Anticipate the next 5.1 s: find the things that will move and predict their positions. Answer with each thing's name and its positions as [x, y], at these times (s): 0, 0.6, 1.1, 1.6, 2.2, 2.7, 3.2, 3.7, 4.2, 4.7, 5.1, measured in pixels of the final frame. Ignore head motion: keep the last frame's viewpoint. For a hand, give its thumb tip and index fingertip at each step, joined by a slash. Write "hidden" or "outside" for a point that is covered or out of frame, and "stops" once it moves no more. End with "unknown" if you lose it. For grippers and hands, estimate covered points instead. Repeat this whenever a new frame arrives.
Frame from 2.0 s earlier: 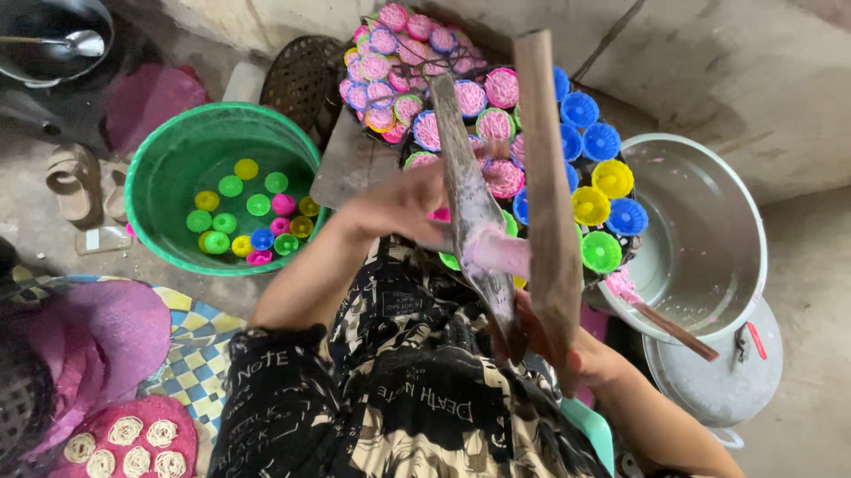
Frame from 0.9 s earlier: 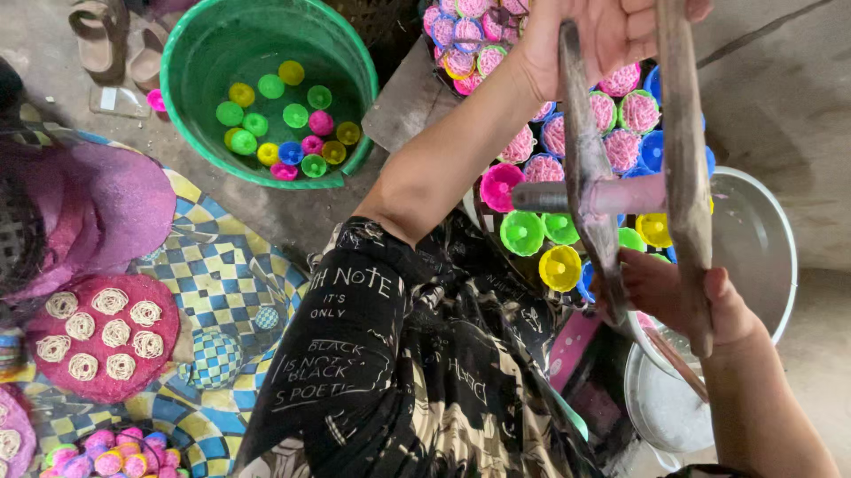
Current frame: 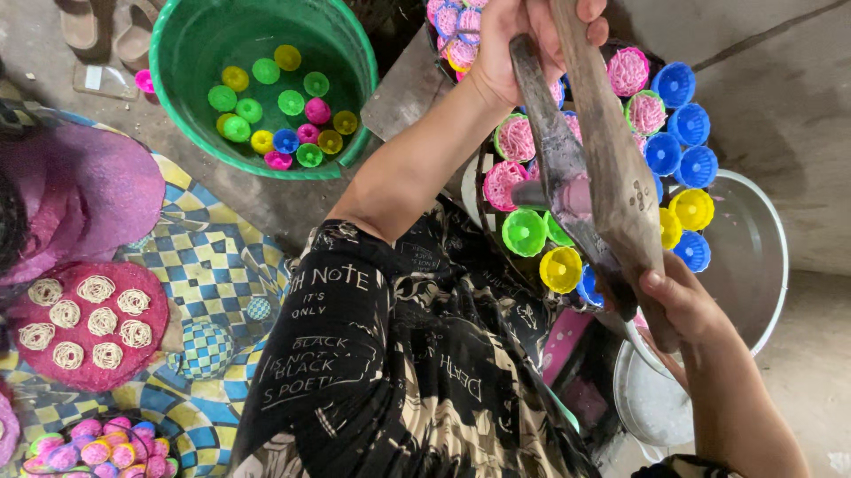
wooden press handle with metal barrel: [564, 195] [572, 204] [628, 232] [577, 225] [572, 233] [577, 253] [670, 242] [772, 338] [790, 233] [778, 164] [821, 265]
wooden press handle with white plunger: [625, 195] [629, 206] [696, 231] [625, 224] [608, 232] [610, 252] [705, 250] outside [810, 443] [823, 415] outside
left hand: outside/[544, 46] outside/[604, 4] [652, 8]/[698, 58] [550, 19]/[569, 67] [562, 33]/[563, 77] [585, 34]/[600, 85] [654, 256]/[681, 219] [713, 339]/[729, 331] [758, 263]/[790, 236] [797, 205]/[800, 198] outside
right hand: [652, 278]/[615, 246] [661, 285]/[609, 257] [735, 306]/[637, 294] [662, 285]/[615, 301] [638, 292]/[612, 301] [637, 317]/[601, 310] [710, 348]/[642, 313] [837, 388]/outside outside outside outside

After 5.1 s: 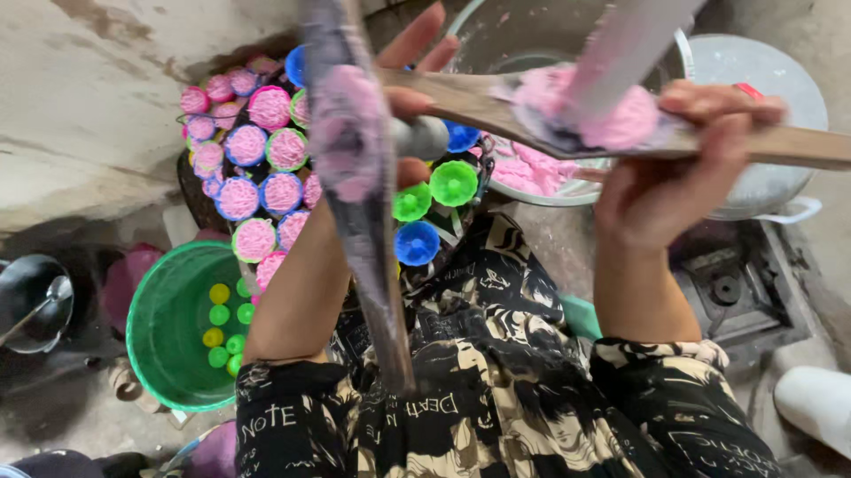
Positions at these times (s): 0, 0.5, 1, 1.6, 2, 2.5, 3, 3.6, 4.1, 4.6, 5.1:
wooden press handle with metal barrel: [352, 139] [341, 101] [370, 128] [348, 159] [320, 187] [296, 198] [305, 204] [287, 239] [311, 198] [329, 190] [506, 109]
wooden press handle with white plunger: [585, 117] [531, 85] [542, 110] [511, 132] [478, 171] [474, 167] [492, 172] [480, 203] [491, 173] [483, 189] [514, 183]
long wooden spatula: [589, 175] [612, 160] [569, 168] [571, 162] [615, 146] [546, 159] [542, 162] [551, 168] [531, 162] [571, 136] [749, 35]
left hand: [419, 113]/[415, 72] [424, 116]/[403, 71] [448, 141]/[434, 108] [430, 163]/[414, 125] [400, 186]/[378, 161] [384, 203]/[361, 163] [393, 209]/[371, 173] [380, 235]/[355, 199] [395, 203]/[371, 163] [410, 202]/[392, 157] [508, 140]/[500, 119]
right hand: [713, 144]/[700, 125] [607, 165]/[609, 167] [560, 174]/[569, 172] [570, 162]/[574, 153] [618, 149]/[621, 143] [536, 164]/[551, 158] [539, 165]/[544, 161] [541, 170]/[558, 163] [525, 170]/[536, 165] [574, 140]/[575, 138] [770, 46]/[747, 49]

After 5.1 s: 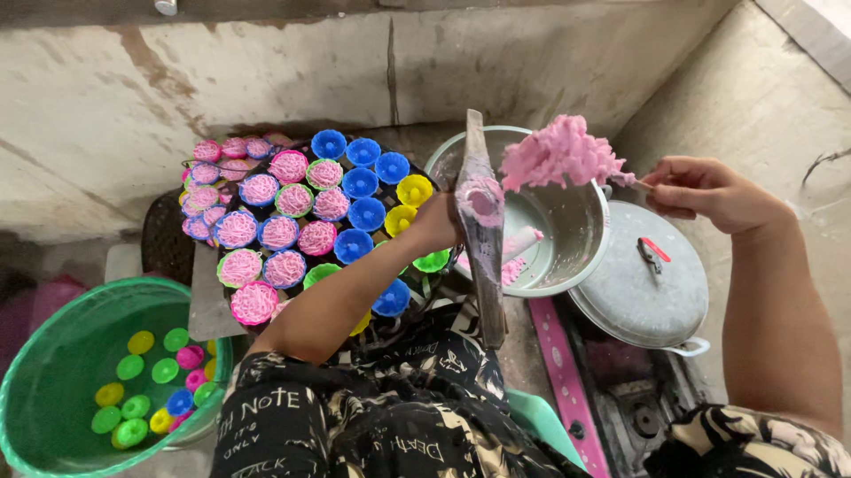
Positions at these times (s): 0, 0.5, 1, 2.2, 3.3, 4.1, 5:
wooden press handle with metal barrel: [480, 206] [513, 212] [486, 194] [507, 205] [509, 201] [478, 196] [471, 186]
wooden press handle with white plunger: [479, 263] [491, 264] [483, 259] [488, 262] [517, 273] [491, 273] [486, 272]
long wooden spatula: [638, 185] [620, 175] [673, 179] [647, 161] [553, 218] [569, 240] [579, 230]
left hand: [479, 228]/[474, 212] [504, 224]/[498, 208] [484, 211]/[479, 193] [488, 208]/[489, 192] [500, 199]/[502, 190] [478, 195]/[478, 190] [476, 199]/[480, 190]
right hand: [652, 196]/[640, 197] [608, 191]/[608, 174] [665, 195]/[672, 176] [646, 168]/[670, 158] [562, 236]/[563, 228] [568, 247]/[581, 234] [576, 241]/[583, 229]

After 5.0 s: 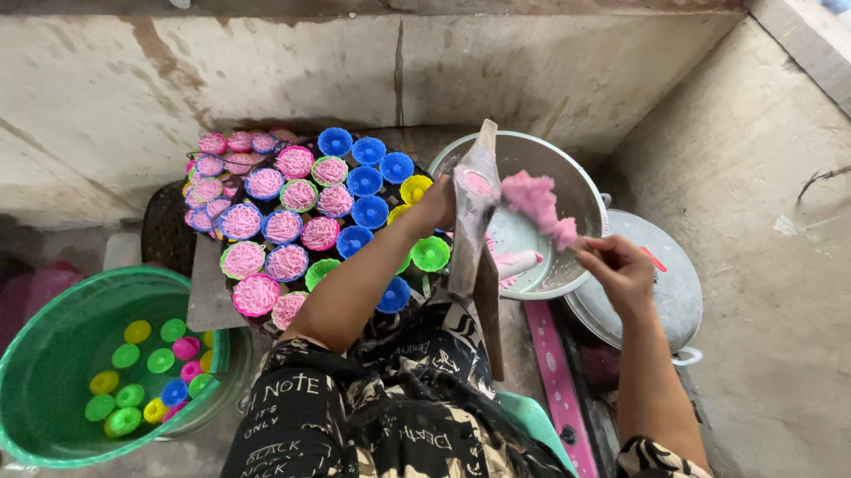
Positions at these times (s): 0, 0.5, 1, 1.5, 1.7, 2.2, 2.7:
wooden press handle with metal barrel: [475, 193] [468, 200] [276, 165] [277, 270] [290, 267] [337, 266] [317, 280]
wooden press handle with white plunger: [485, 279] [471, 286] [415, 248] [372, 227] [347, 226] [345, 259] [401, 228]
long wooden spatula: [580, 244] [635, 229] [514, 282] [298, 377] [298, 377] [298, 377] hidden
left hand: [479, 207]/[483, 197] [460, 213]/[457, 202] [338, 199]/[333, 169] [294, 285]/[278, 227] [293, 276]/[284, 237] [326, 290]/[315, 257] [248, 235]/[251, 134]
right hand: [576, 253]/[583, 242] [635, 240]/[644, 232] [485, 245]/[419, 253] [368, 277]/[386, 176] [345, 281]/[346, 184] [346, 327]/[328, 250] [445, 290]/[385, 314]

